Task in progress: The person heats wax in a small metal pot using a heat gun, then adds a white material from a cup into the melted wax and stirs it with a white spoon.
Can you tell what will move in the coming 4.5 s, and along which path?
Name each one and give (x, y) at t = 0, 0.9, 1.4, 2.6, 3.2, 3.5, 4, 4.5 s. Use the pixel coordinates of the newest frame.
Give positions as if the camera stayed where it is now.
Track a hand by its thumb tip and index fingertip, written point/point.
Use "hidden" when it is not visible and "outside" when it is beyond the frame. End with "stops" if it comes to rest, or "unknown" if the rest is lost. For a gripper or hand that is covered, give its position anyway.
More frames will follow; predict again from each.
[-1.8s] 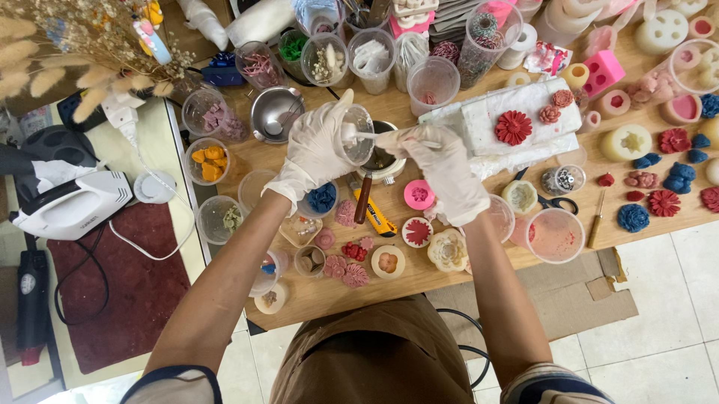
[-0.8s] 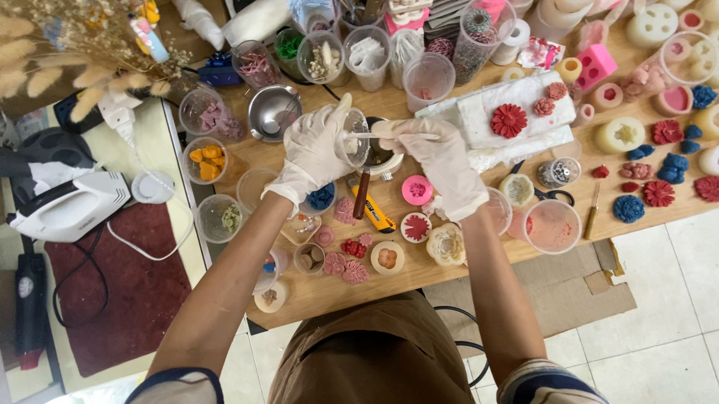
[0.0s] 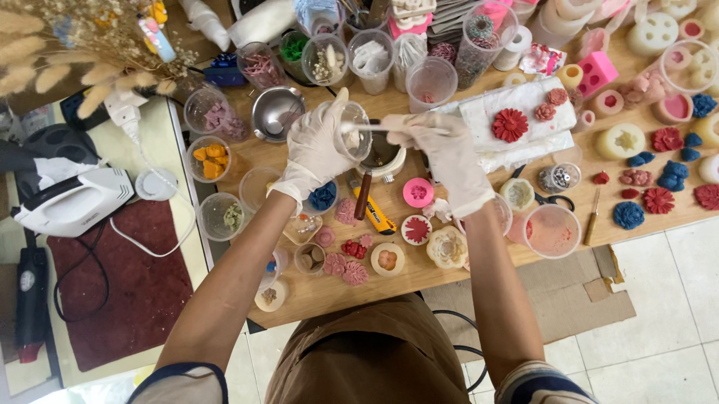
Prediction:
tall clear plastic cup of white material: (347, 131) (48, 160) (66, 126) (282, 145) (363, 142) stops
white plastic spoon: (376, 128) (35, 123) (46, 102) (306, 111) (392, 119) (402, 130) (420, 131) (385, 132)
left hand: (362, 155)/(342, 88) (87, 159)/outside (99, 123)/(11, 134) (319, 175)/(253, 113) (366, 169)/(359, 94) (363, 143)/(371, 98) (355, 153)/(365, 95) (357, 162)/(364, 99)
right hand: (415, 127)/(409, 125) (280, 196)/(276, 179) (319, 196)/(310, 192) (384, 179)/(381, 182) (406, 114)/(393, 114) (438, 119)/(427, 124) (458, 116)/(453, 122) (406, 121)/(396, 123)

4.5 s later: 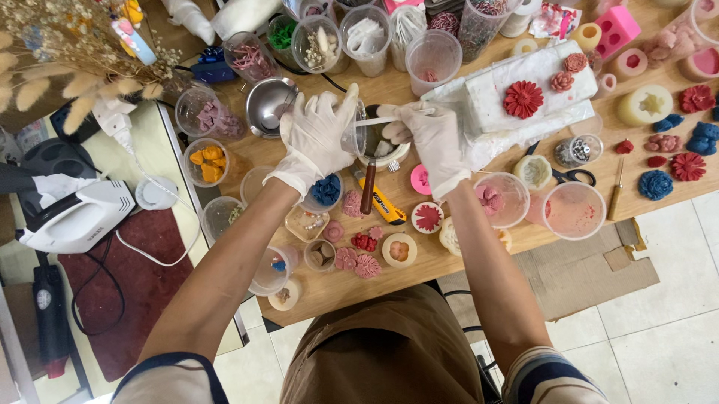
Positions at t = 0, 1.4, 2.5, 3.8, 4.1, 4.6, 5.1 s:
white plastic spoon: (376, 121) (399, 119) (388, 129) (415, 130) (367, 110) (363, 116) (382, 125)
left hand: (351, 155)/(351, 86) (348, 138)/(355, 92) (342, 157)/(361, 91) (345, 150)/(363, 87) (352, 149)/(350, 73) (348, 145)/(344, 80) (340, 146)/(370, 92)
right hand: (398, 108)/(387, 110) (446, 109)/(434, 109) (422, 122)/(415, 124) (458, 121)/(450, 122) (395, 99)/(381, 100) (370, 105)/(369, 106) (403, 116)/(396, 116)

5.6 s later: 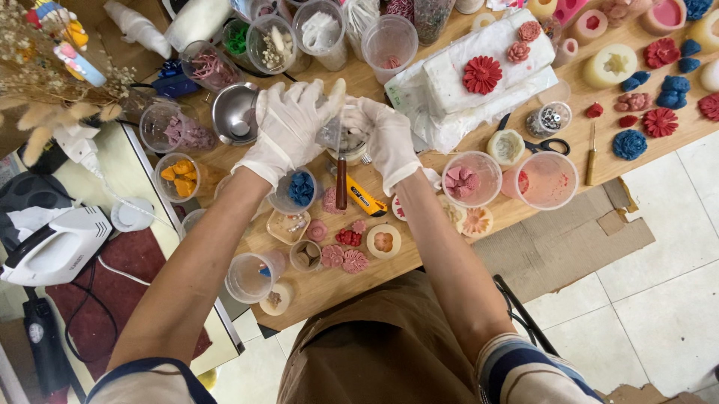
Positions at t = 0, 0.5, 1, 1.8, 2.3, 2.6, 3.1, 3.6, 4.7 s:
tall clear plastic cup of white material: (330, 126) (328, 128) (324, 127) (319, 126) (321, 126) (324, 127) (296, 113) (310, 120) (327, 130)
white plastic spoon: (348, 103) (357, 105) (374, 120) (361, 119) (351, 114) (349, 122) (380, 114) hidden (366, 124)
left hand: (321, 147)/(341, 82) (320, 139)/(337, 84) (315, 143)/(333, 85) (309, 140)/(328, 86) (317, 147)/(325, 80) (314, 134)/(334, 79) (302, 145)/(280, 67) (313, 146)/(297, 70) (315, 134)/(340, 86)
right hand: (360, 96)/(345, 95) (388, 101)/(378, 99) (410, 105)/(400, 106) (387, 107)/(386, 111) (388, 104)/(384, 106) (368, 119)/(364, 120) (431, 104)/(425, 108) (317, 96)/(311, 99) (401, 119)/(396, 118)

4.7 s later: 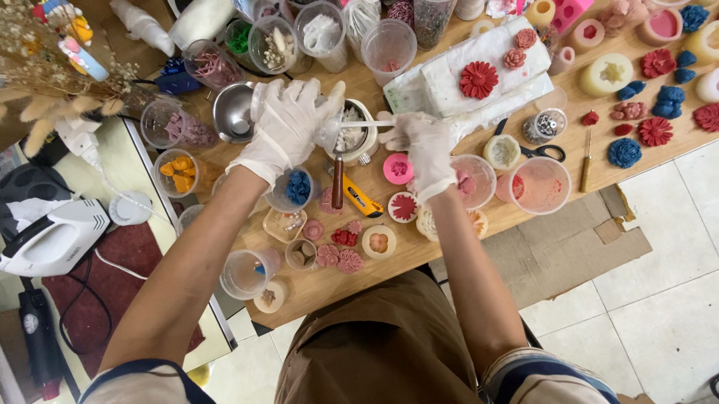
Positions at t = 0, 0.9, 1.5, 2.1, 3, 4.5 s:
tall clear plastic cup of white material: (326, 127) (319, 118) (217, 154) (87, 339) (96, 333) (96, 333)
white plastic spoon: (364, 123) (384, 126) (367, 132) (339, 176) (362, 144) (350, 156)
left hand: (313, 132)/(340, 85) (307, 148)/(321, 74) (269, 181)/(183, 124) (134, 317)/(62, 347) (235, 287)/(213, 281) (328, 133)/(308, 113)
right hand: (399, 120)/(394, 119) (422, 116)/(416, 116) (400, 102)/(410, 85) (265, 189)/(266, 201) (360, 221)/(360, 225) (394, 165)/(383, 187)

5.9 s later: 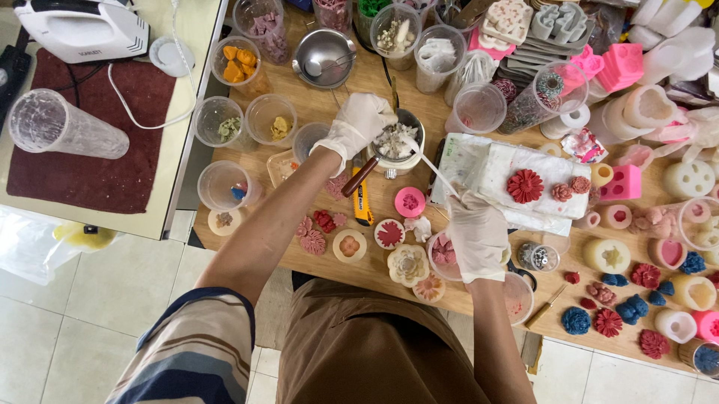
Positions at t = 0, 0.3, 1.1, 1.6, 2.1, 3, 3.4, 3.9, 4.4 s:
white plastic spoon: (433, 167) (435, 160) (431, 159) (451, 160) (434, 162) (427, 154) (421, 161) (425, 164) (428, 164)
left hand: (395, 119)/(390, 118) (412, 132)/(409, 125) (402, 118)/(400, 118) (401, 114)/(399, 126) (409, 126)/(404, 126) (405, 130)/(399, 123) (402, 133)/(401, 126) (402, 127)/(402, 130) (403, 120)/(400, 123)
right hand: (447, 198)/(452, 203) (460, 196)/(460, 172) (466, 198)/(463, 173) (477, 200)/(482, 176) (455, 193)/(458, 174) (451, 182)/(429, 193) (438, 190)/(418, 198) (444, 186)/(421, 197) (446, 189)/(422, 197)

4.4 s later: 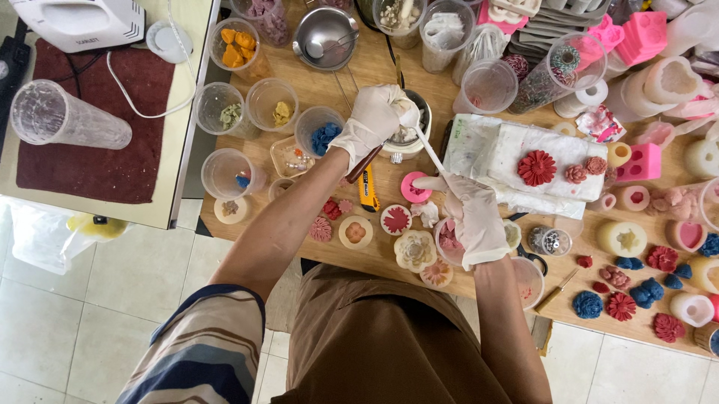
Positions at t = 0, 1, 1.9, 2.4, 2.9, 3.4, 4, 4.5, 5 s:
white plastic spoon: (429, 149) (436, 155) (440, 149) (458, 151) (456, 148) (453, 136) (446, 127) (446, 124) (474, 133)
left hand: (405, 104)/(403, 107) (415, 113)/(415, 108) (410, 98)/(406, 92) (404, 112)/(393, 103) (410, 121)/(403, 104) (388, 108)/(401, 99) (393, 105)/(407, 100) (399, 80)/(432, 96) (427, 116)/(416, 73)
right hand: (449, 175)/(425, 184) (456, 180)/(437, 188) (461, 175)/(444, 185) (474, 181)/(459, 191) (475, 177)/(473, 180) (474, 167)/(473, 157) (468, 164)/(469, 145) (467, 166)/(472, 142) (502, 169)/(503, 156)

